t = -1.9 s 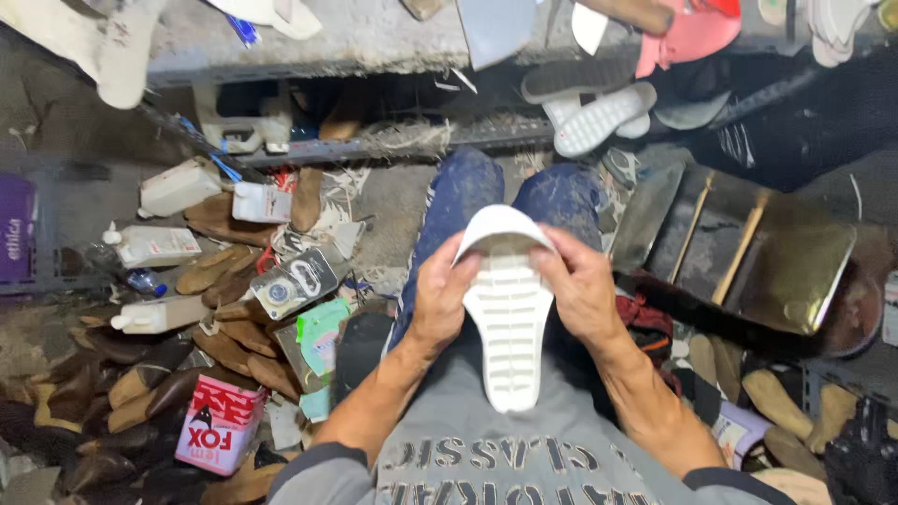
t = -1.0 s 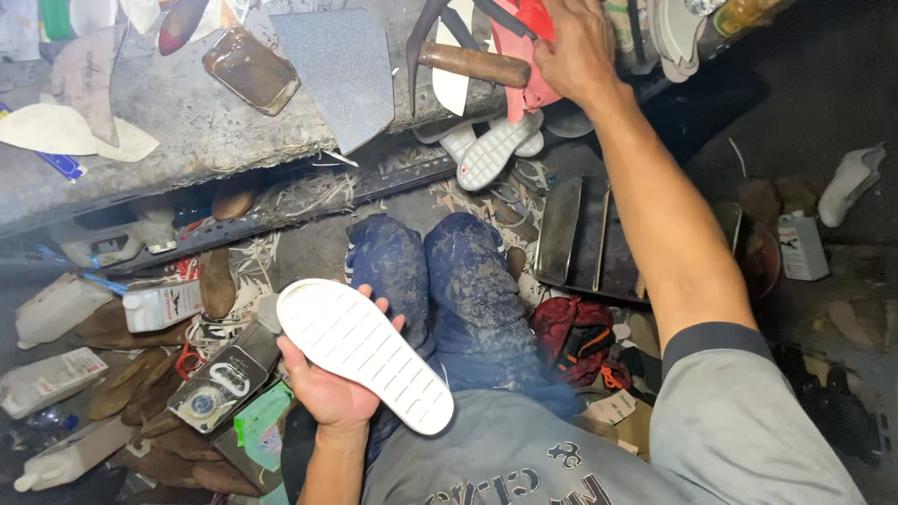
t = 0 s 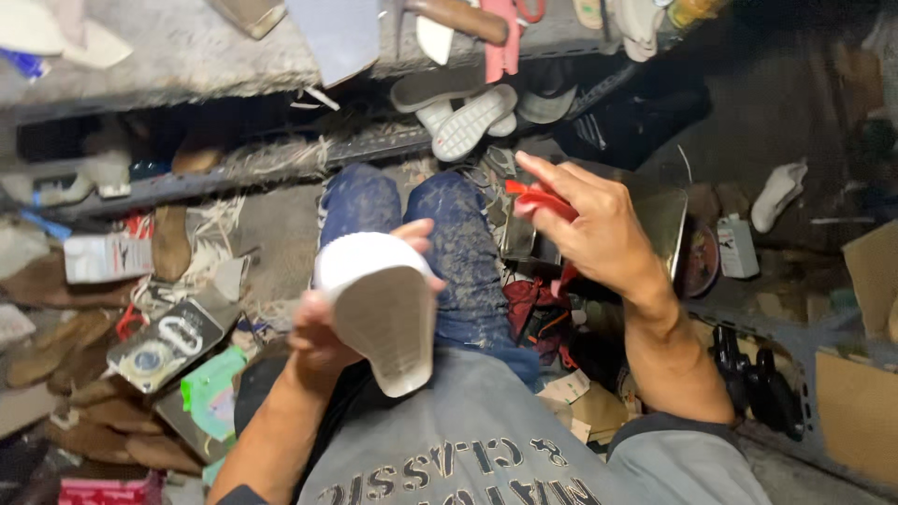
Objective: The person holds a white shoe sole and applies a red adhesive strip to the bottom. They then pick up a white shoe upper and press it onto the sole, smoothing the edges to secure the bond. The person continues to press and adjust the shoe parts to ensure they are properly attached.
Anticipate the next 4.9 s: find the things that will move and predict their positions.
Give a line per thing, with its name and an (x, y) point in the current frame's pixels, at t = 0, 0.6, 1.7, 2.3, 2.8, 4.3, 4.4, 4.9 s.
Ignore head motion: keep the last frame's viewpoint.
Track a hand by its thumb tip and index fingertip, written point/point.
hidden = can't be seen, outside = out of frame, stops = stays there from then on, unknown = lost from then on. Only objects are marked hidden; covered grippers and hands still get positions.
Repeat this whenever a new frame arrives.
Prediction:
white shoe sole: (379, 309) (414, 327) (376, 322) (376, 322) (363, 310) (348, 317) (340, 307) (333, 298)
red strip with pink backing: (544, 210) (443, 239) (458, 233) (428, 237) (465, 260) (383, 242) (385, 248) (395, 293)
left hand: (337, 313)/(419, 251) (390, 312)/(432, 322) (333, 331)/(407, 249) (300, 312)/(379, 297) (303, 271)/(356, 242) (291, 307)/(347, 255) (298, 298)/(334, 246) (318, 309)/(314, 261)
right hand: (523, 212)/(519, 162) (446, 235)/(433, 183) (461, 238)/(463, 222) (427, 284)/(427, 190) (438, 272)/(437, 267) (375, 269)/(372, 213) (385, 281)/(376, 262) (377, 284)/(391, 275)

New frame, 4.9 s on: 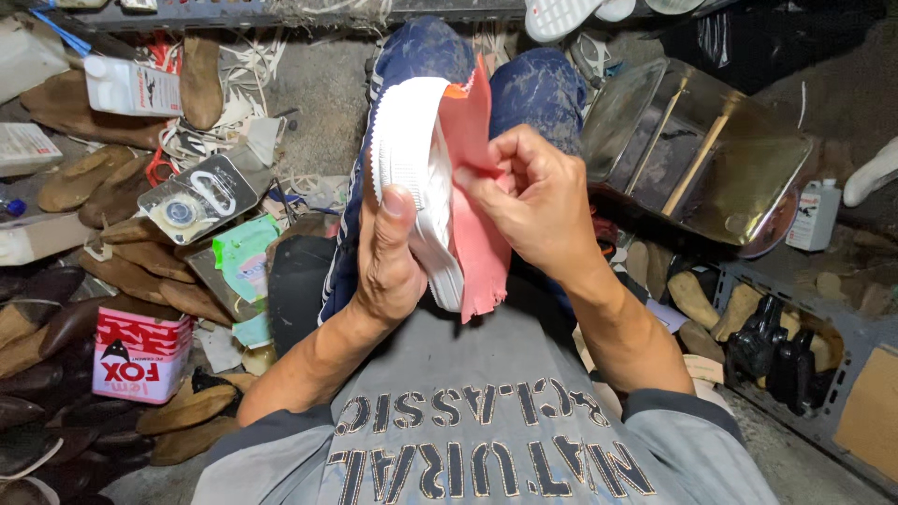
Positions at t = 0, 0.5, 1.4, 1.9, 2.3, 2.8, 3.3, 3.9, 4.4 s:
white shoe sole: (417, 189) (386, 166) (374, 144) (399, 121) (406, 124) (426, 180) (409, 196) (398, 182) (404, 164)
red strip with pink backing: (477, 196) (450, 162) (434, 135) (451, 114) (457, 121) (486, 183) (470, 177) (430, 149) (426, 141)
red strip with pink backing: outside outside outside outside outside (784, 45) (596, 160) (454, 226) (507, 153)
left hand: (401, 200)/(397, 135) (342, 173)/(391, 112) (282, 104)/(307, 44) (307, 61)/(366, 32) (321, 66)/(383, 42) (356, 135)/(405, 96) (319, 178)/(376, 105) (364, 170)/(369, 133) (482, 265)/(466, 182)
right hand: (464, 182)/(485, 174) (457, 227)/(474, 153) (452, 243)/(469, 118) unknown

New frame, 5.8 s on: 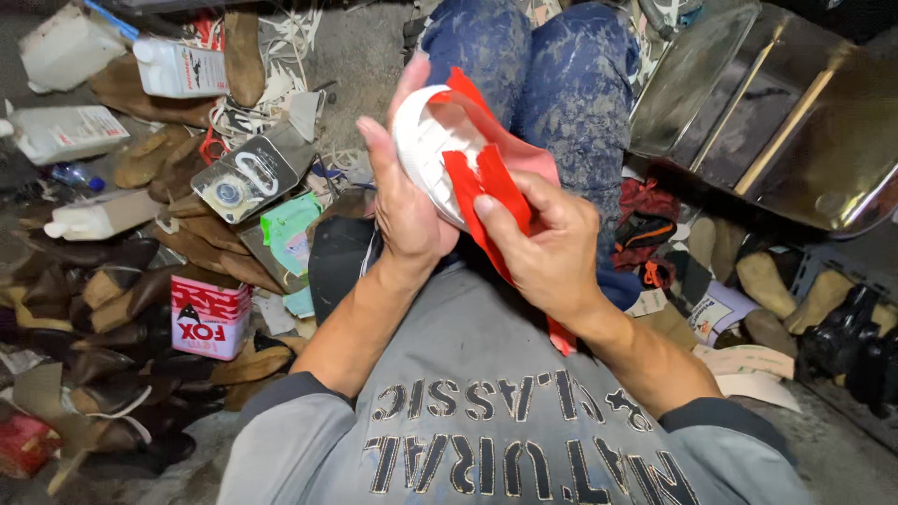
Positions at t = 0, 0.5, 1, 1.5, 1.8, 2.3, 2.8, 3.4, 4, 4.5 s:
white shoe sole: (439, 157) (428, 175) (449, 196) (457, 199) (465, 196) (458, 200) (459, 200) (455, 200) (442, 207) (512, 234)
red strip with pink backing: (508, 140) (515, 148) (503, 110) (528, 122) (528, 126) (533, 149) (531, 153) (530, 160) (513, 179) (556, 269)
red strip with pink backing: (494, 203) (474, 189) (487, 182) (489, 177) (497, 170) (480, 181) (485, 188) (485, 186) (466, 188) (480, 216)
left hand: (363, 130)/(423, 67) (375, 155)/(438, 100) (387, 107)/(465, 74) (402, 84)/(486, 65) (397, 81)/(441, 70) (407, 81)/(483, 68) (408, 104)/(416, 76) (395, 93)/(420, 65) (367, 99)/(418, 71) (447, 105)/(514, 100)
right hand: (487, 204)/(491, 181) (464, 181)/(460, 154) (463, 193)/(461, 141) (465, 196)/(472, 174) (501, 204)/(512, 173) (475, 230)/(490, 243) (506, 257)/(512, 205) (510, 278)/(516, 255) (517, 346)/(512, 287) (516, 202)/(593, 46)

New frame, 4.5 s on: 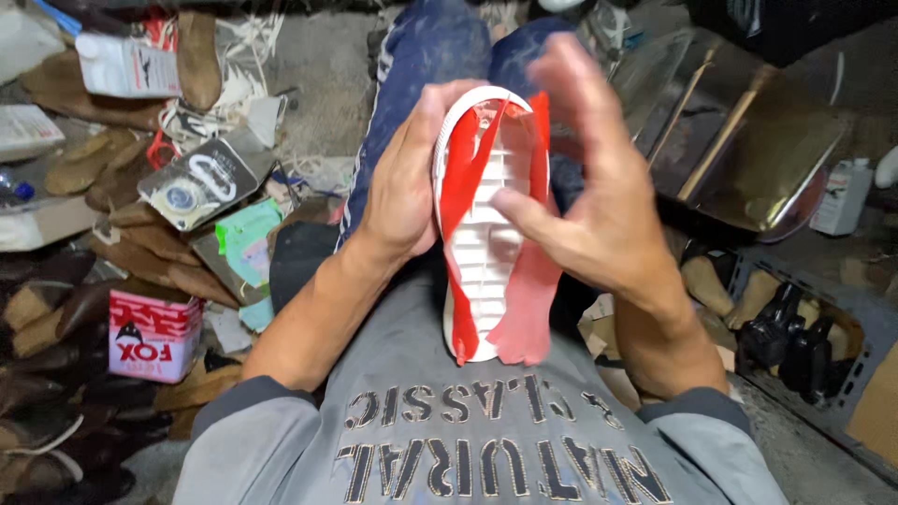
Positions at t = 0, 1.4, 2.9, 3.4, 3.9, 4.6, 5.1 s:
white shoe sole: (488, 227) (481, 236) (472, 215) (381, 151) (397, 129) (398, 137) (387, 112)
red strip with pink backing: (530, 260) (521, 253) (536, 225) (443, 137) (457, 126) (462, 133) (448, 116)
red strip with pink backing: (457, 210) (442, 271) (416, 214) (314, 151) (328, 125) (334, 145) (324, 117)
white shoe upper on wooden last: hidden hidden hidden hidden hidden (701, 182) (654, 140)
left hand: (427, 102)/(488, 101) (435, 190)/(463, 93) (355, 147)/(424, 89) (386, 129)/(463, 113) (262, 40)/(385, 29) (249, 64)/(383, 41) (305, 48)/outside
right hand: (494, 195)/(562, 49) (522, 136)/(509, 57) (508, 154)/(493, 105) unknown

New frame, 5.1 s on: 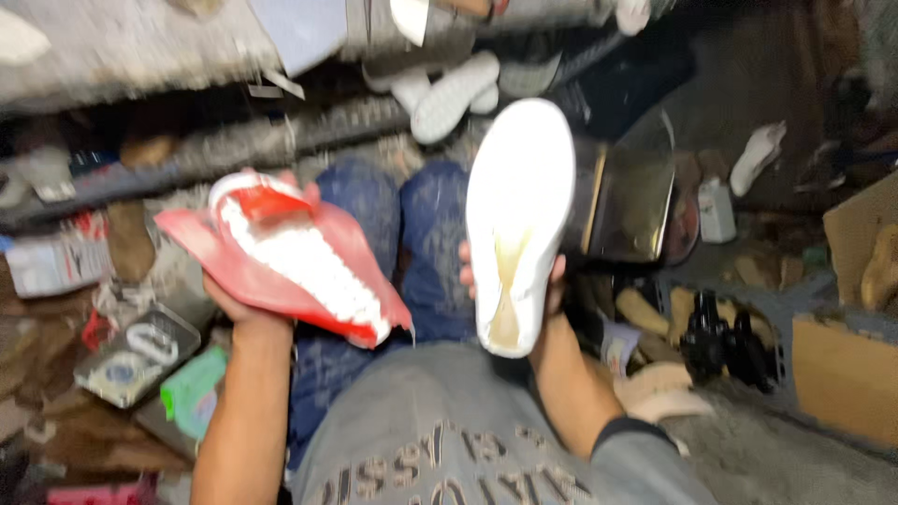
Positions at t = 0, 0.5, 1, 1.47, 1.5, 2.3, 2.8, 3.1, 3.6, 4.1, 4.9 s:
white shoe sole: (299, 260) (300, 253) (303, 246) (356, 270) (357, 270) (310, 244) (292, 237) (293, 231) (286, 231) (280, 264) (318, 272)
red strip with pink backing: (351, 250) (343, 227) (350, 225) (402, 262) (403, 262) (328, 205) (338, 218) (340, 209) (330, 208) (318, 246) (353, 245)
red strip with pink backing: (246, 278) (258, 271) (273, 272) (329, 285) (330, 285) (292, 278) (274, 270) (278, 262) (273, 259) (265, 293) (312, 308)
white shoe upper on wooden last: (518, 224) (496, 192) (473, 222) (482, 203) (482, 204) (410, 278) (406, 302) (386, 273) (380, 268) (470, 244) (406, 225)
left hand: (220, 234)/(244, 181) (273, 248)/(250, 221) (286, 251)/(217, 205) (337, 275)/(316, 219) (336, 272)/(314, 218) (293, 251)/(265, 207) (269, 266)/(262, 184) (314, 273)/(278, 184) (307, 270)/(277, 186) (188, 256)/(257, 189) (272, 281)/(316, 228)
right hand: (563, 262)/(474, 241) (537, 235)/(457, 220) (512, 269)/(449, 247) (532, 230)/(443, 238) (533, 230)/(442, 238) (425, 342)/(446, 269) (426, 354)/(441, 288) (406, 330)/(426, 267) (396, 322)/(417, 259) (479, 295)/(504, 234) (340, 290)/(335, 287)

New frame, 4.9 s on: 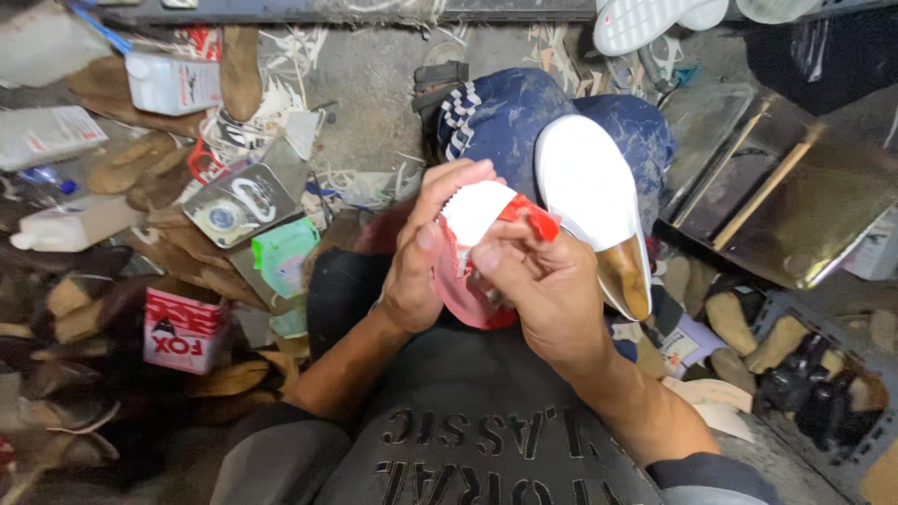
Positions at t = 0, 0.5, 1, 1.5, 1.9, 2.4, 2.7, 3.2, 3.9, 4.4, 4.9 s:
white shoe sole: (478, 238) (472, 230) (469, 230) (469, 230) (468, 245) (463, 235) (472, 221) (449, 202) (448, 201) stops
red strip with pink backing: (533, 220) (531, 220) (531, 221) (534, 222) (530, 250) (518, 236) (518, 191) (514, 182) (502, 189) (500, 184) (499, 182)
red strip with pink backing: (455, 274) (457, 261) (455, 258) (457, 265) (438, 268) (419, 250) (445, 256) (425, 223) stops
white shoe upper on wooden last: (596, 208) (596, 208) (596, 208) (596, 208) (596, 208) (726, 217) (567, 299) (518, 266) (514, 256) stops
left hand: (430, 240)/(486, 174) (407, 200)/(471, 178) (405, 210)/(466, 183) (405, 213)/(462, 179) (394, 166)/(472, 163) (458, 223)/(405, 147) (448, 203)/(442, 134) (454, 268)/(438, 129) (459, 267)/(447, 135) (453, 260)/(445, 132) (453, 254)/(447, 131)
right hand: (487, 257)/(481, 249) (485, 235)/(474, 246) (486, 235)/(477, 232) (498, 257)/(468, 258) (588, 310)/(594, 262) (691, 292)/(743, 256) (562, 364)/(609, 296) (522, 334)/(570, 272) (517, 319)/(563, 260) (516, 318)/(560, 256) (514, 313)/(556, 250)

